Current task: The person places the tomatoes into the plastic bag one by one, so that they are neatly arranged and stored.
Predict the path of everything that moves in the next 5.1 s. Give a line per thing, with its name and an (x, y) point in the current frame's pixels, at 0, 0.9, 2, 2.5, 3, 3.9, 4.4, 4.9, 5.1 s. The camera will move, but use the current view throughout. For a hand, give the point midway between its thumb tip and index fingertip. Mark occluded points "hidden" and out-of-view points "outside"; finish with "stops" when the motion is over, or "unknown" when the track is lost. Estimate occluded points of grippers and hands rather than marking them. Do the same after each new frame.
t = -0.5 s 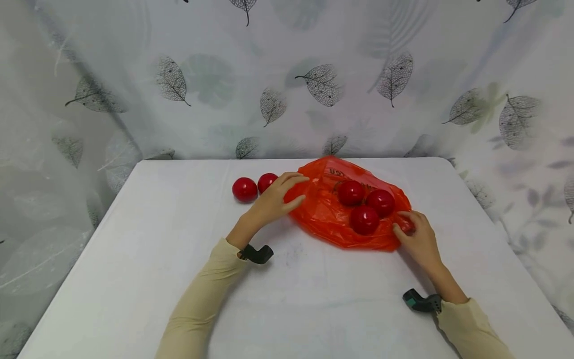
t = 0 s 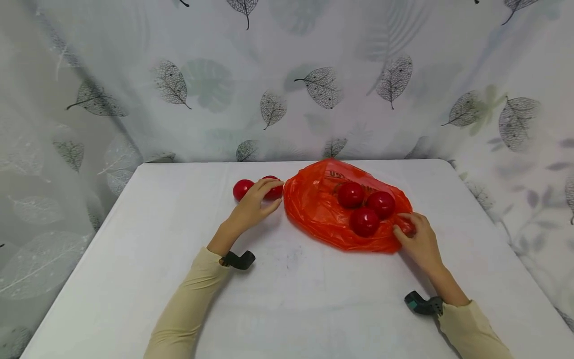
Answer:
red tomato: (244, 191) (247, 193) (250, 191) (262, 188) (285, 184) (327, 201) (335, 211) stops
left hand: (283, 194) (256, 190) (259, 190) (272, 188) (294, 186) (337, 205) (347, 214) stops

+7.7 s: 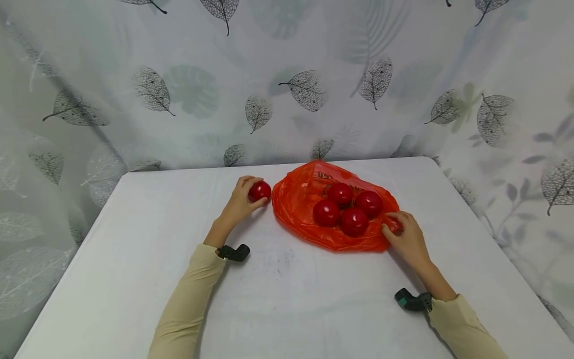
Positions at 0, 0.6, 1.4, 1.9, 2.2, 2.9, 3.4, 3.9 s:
red tomato: (259, 192) (259, 190) (278, 178) (299, 180) (307, 188) (310, 190) stops
left hand: (267, 190) (268, 188) (286, 178) (307, 180) (315, 188) (317, 190) stops

